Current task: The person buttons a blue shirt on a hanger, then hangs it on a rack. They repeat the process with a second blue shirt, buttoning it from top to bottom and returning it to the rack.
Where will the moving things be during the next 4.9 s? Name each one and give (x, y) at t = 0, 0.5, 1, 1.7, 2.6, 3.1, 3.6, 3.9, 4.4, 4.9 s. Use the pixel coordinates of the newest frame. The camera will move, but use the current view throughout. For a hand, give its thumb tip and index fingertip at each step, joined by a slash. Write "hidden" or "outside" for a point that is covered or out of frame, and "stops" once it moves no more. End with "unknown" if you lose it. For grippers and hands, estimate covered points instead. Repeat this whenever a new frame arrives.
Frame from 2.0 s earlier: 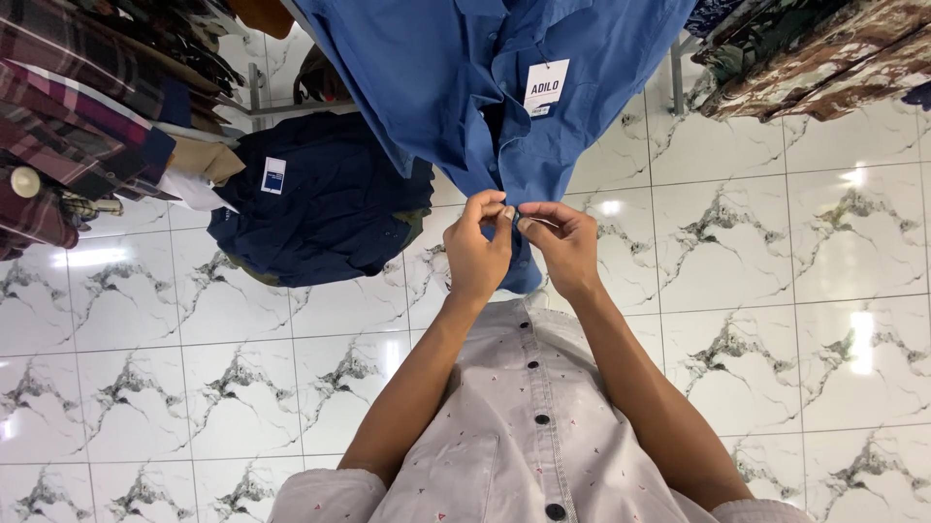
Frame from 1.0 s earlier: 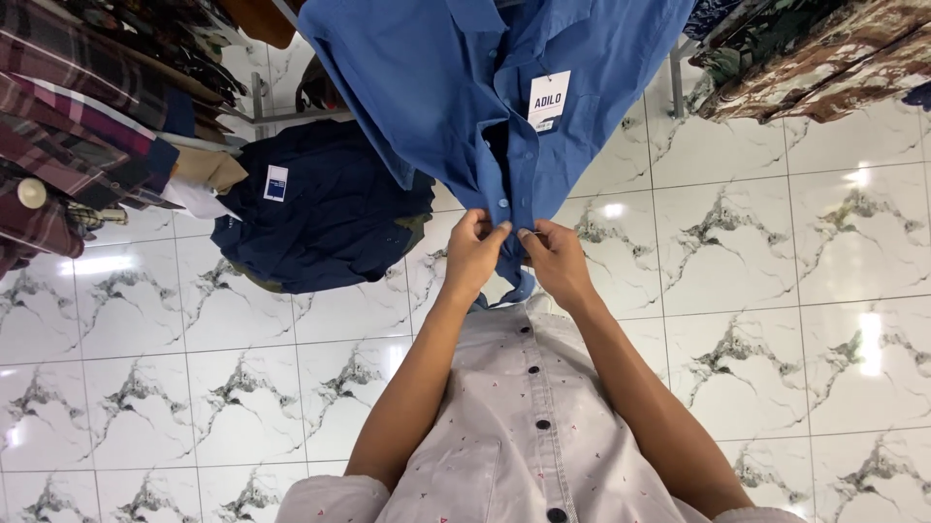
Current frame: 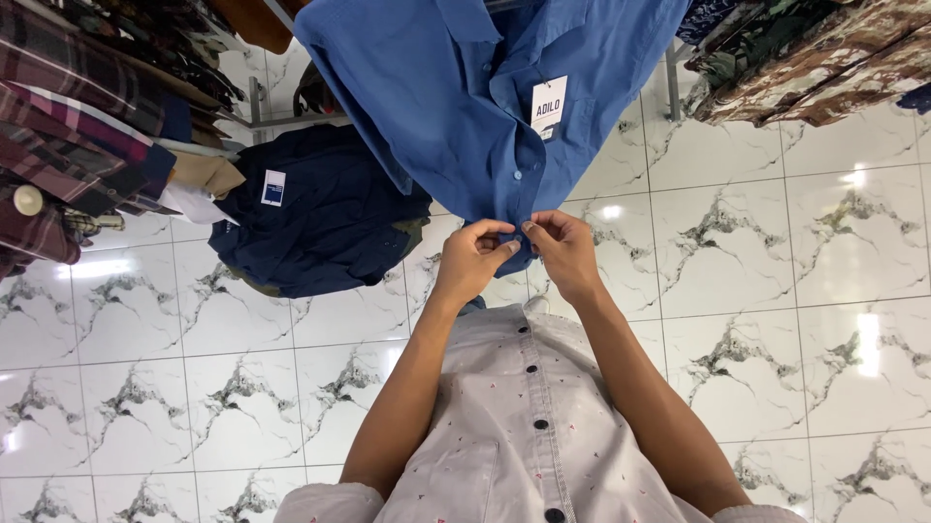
left hand: (516, 245)/(515, 229) (501, 225)/(506, 218) (508, 233)/(505, 227) (505, 230)/(504, 225) (512, 222)/(509, 217) (513, 222)/(507, 216) (522, 251)/(526, 238) (506, 209)/(485, 191) (507, 224)/(512, 211) (504, 225)/(504, 217)
right hand: (526, 225)/(524, 228) (520, 233)/(521, 228) (522, 233)/(523, 226) (524, 234)/(517, 225) (517, 226)/(518, 212) (515, 225)/(516, 208) (519, 221)/(526, 207) (520, 231)/(520, 218) (522, 227)/(530, 219) (529, 232)/(524, 225)

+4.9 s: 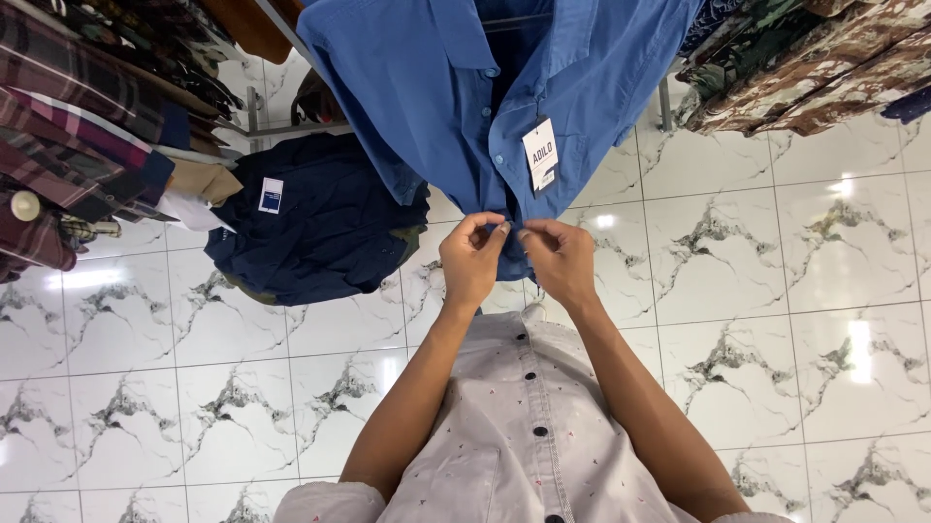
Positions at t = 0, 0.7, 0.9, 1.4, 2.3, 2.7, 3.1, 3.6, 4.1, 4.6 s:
blue button-up shirt on a white hanger: (489, 108) (490, 111) (489, 112) (493, 110) (491, 102) (491, 99) (494, 98) (492, 96) (492, 93) (497, 90)
left hand: (503, 228)/(503, 221) (515, 228)/(511, 222) (511, 228)/(509, 222) (499, 229)/(488, 224) (507, 222)/(500, 224) (501, 218)/(501, 220) (499, 213)/(506, 221) (503, 207)/(501, 213) (496, 206)/(500, 218) (508, 214)/(498, 218)
right hand: (528, 235)/(523, 228) (507, 238)/(518, 228) (518, 235)/(517, 225) (517, 232)/(523, 225) (510, 230)/(515, 221) (517, 223)/(519, 213) (521, 222)/(519, 215) (519, 212)/(519, 201) (511, 207)/(509, 199) (514, 179)/(523, 161)

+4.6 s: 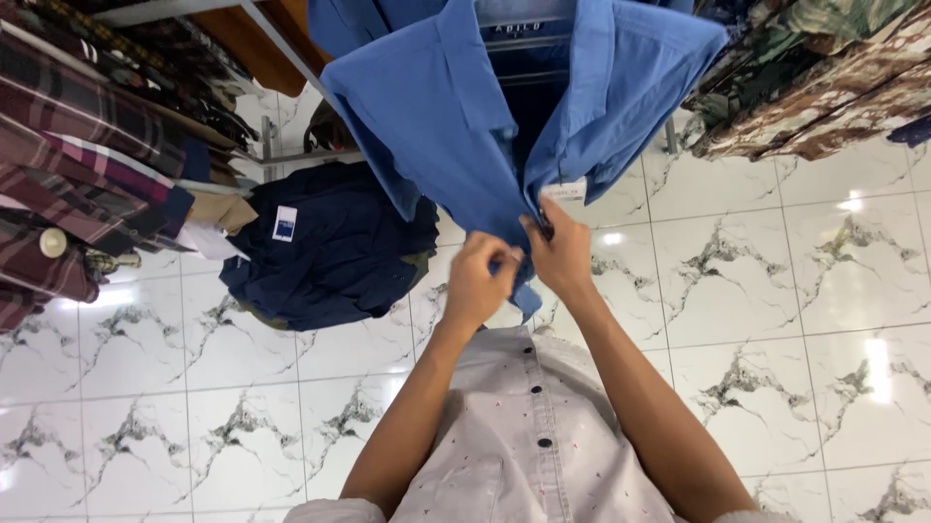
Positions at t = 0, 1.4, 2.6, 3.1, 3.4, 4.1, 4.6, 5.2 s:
blue button-up shirt on a white hanger: (509, 134) (494, 109) (513, 91) (511, 98) (509, 98) (514, 103) stops
left hand: (521, 252)/(511, 255) (503, 178)/(512, 168) (530, 163)/(528, 148) (520, 161)/(521, 154) (517, 157)/(518, 157) (513, 170)/(517, 173) (505, 170)/(512, 171) (516, 179)/(520, 177)
right hand: (526, 217)/(534, 199) (527, 197)/(534, 193) (528, 165)/(537, 162) (533, 167)/(535, 164) (532, 165)/(535, 161) (534, 179)/(535, 170) (527, 179)/(532, 175) (548, 133)/(550, 142)

